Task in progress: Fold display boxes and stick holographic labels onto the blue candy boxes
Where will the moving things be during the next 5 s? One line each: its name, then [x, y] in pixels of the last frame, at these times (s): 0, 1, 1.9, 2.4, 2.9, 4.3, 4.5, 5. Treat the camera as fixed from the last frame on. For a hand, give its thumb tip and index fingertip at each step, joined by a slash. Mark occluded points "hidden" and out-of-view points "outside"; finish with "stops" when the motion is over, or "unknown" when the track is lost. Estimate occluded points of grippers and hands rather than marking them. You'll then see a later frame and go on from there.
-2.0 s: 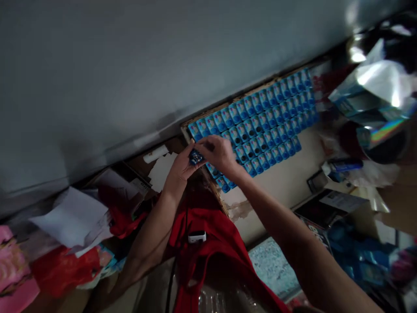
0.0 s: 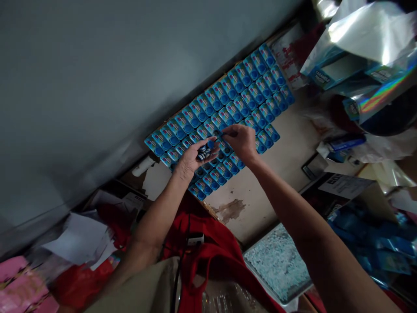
handful of small shiny blue caps: [205, 152] [197, 154] [194, 156] [183, 156] [184, 160] [173, 163] [163, 163] [170, 164]
left hand: [207, 140]/[214, 137] [196, 140]/[203, 140] [198, 146]/[197, 143] [185, 149]/[183, 149] [189, 146]/[186, 149] [170, 155]/[171, 150] [160, 154]/[161, 149] [166, 158]/[165, 148]
right hand: [222, 137]/[219, 133] [213, 141]/[210, 141] [197, 147]/[196, 147] [206, 145]/[205, 142] [189, 149]/[186, 147] [191, 163]/[193, 158] [197, 160]/[195, 159] [186, 157]/[187, 154]

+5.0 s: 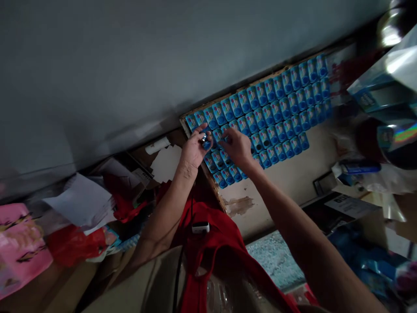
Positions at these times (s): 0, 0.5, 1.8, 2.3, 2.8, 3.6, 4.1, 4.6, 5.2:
handful of small shiny blue caps: [205, 140] [202, 141] [188, 144] [195, 147] [189, 146] [227, 167] [250, 158] [256, 140] [254, 145]
left hand: [204, 133]/[205, 123] [205, 141]/[201, 128] [176, 129]/[189, 129] [191, 140]/[194, 137] [186, 144]/[189, 137] [229, 162]/[223, 159] [250, 153]/[246, 152] [256, 137]/[256, 132] [262, 145]/[258, 145]
right hand: [220, 139]/[220, 136] [222, 146]/[220, 143] [216, 142]/[219, 138] [199, 155]/[195, 155] [206, 144]/[209, 141] [228, 169]/[229, 165] [257, 162]/[255, 160] [264, 138]/[265, 136] [266, 145]/[261, 145]

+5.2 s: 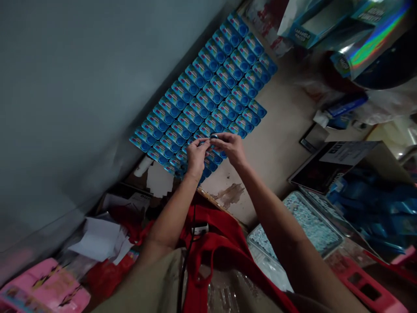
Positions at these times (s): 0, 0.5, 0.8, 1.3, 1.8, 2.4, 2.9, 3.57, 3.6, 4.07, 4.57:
handful of small shiny blue caps: [205, 143] [191, 148] [192, 146] [198, 153] [184, 149] hidden hidden hidden hidden hidden hidden
left hand: [212, 139]/[209, 140] [193, 147]/[194, 136] [192, 146]/[192, 133] [200, 148]/[200, 139] [182, 137]/[185, 133] [171, 132]/[179, 133] [176, 119]/[177, 124] [389, 66]/[409, 45] [385, 64]/[404, 43] [364, 62]/[371, 57] outside
right hand: [210, 140]/[211, 140] [216, 133]/[214, 127] [213, 133]/[214, 131] [203, 148]/[204, 146] [211, 138]/[211, 130] [205, 146]/[202, 147] [197, 140]/[196, 137] [266, 151]/[269, 146] stops

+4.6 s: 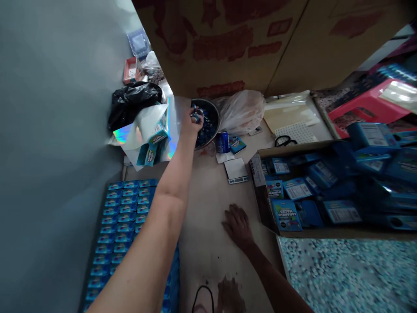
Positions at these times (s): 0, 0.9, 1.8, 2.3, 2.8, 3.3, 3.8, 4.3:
handful of small shiny blue caps: [195, 116] [162, 256] outside outside outside outside outside outside
left hand: [193, 110]/[194, 106] [165, 240]/[166, 239] outside outside outside outside outside outside
right hand: [225, 221]/[226, 212] [163, 266]/[160, 263] [161, 303]/[160, 294] outside outside/[160, 312] outside outside outside

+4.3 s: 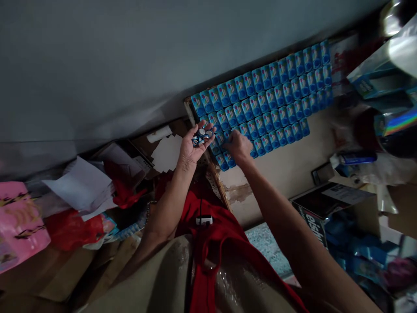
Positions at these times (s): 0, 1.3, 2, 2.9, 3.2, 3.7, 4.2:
handful of small shiny blue caps: [201, 136] [193, 138] [210, 108] hidden hidden hidden hidden
left hand: [196, 127]/[202, 124] [186, 129]/[190, 124] [205, 94]/[218, 91] outside [328, 155]/[332, 153] [218, 180]/[216, 179] [229, 142]/[221, 139]
right hand: [223, 144]/[227, 140] [219, 148]/[217, 147] [217, 144]/[222, 138] [271, 172]/[279, 169] [273, 174]/[278, 172] [269, 181]/[275, 180] [242, 192]/[239, 187]

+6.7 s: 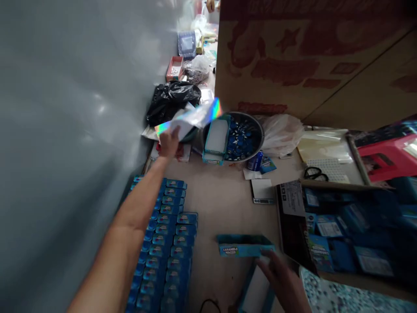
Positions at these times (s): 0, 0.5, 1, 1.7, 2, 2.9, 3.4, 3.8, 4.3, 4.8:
holographic label sheets: [189, 120] [145, 56] [210, 132] [223, 144] stops
teal display box: hidden [256, 254] [256, 254] [256, 254] [256, 254] [256, 256] [236, 258] [236, 258] [235, 262] [228, 305]
teal display box: [256, 289] [256, 289] [256, 289] [256, 289] [256, 289] [256, 289] [278, 309] [275, 297] [280, 292] [280, 292]
teal display box: [217, 136] [218, 134] [250, 222] [256, 303] [252, 297] [231, 197] [231, 197] [231, 197] [256, 220] [246, 300]
teal display box: [213, 156] [213, 156] [232, 232] outside outside [224, 300] [216, 302] [217, 295] stops
left hand: [179, 129]/[177, 130] [129, 79]/[127, 91] [225, 169]/[216, 149] outside/[245, 304] outside outside/[207, 293] outside/[202, 305] outside/[220, 290] [250, 297]/[259, 295] outside

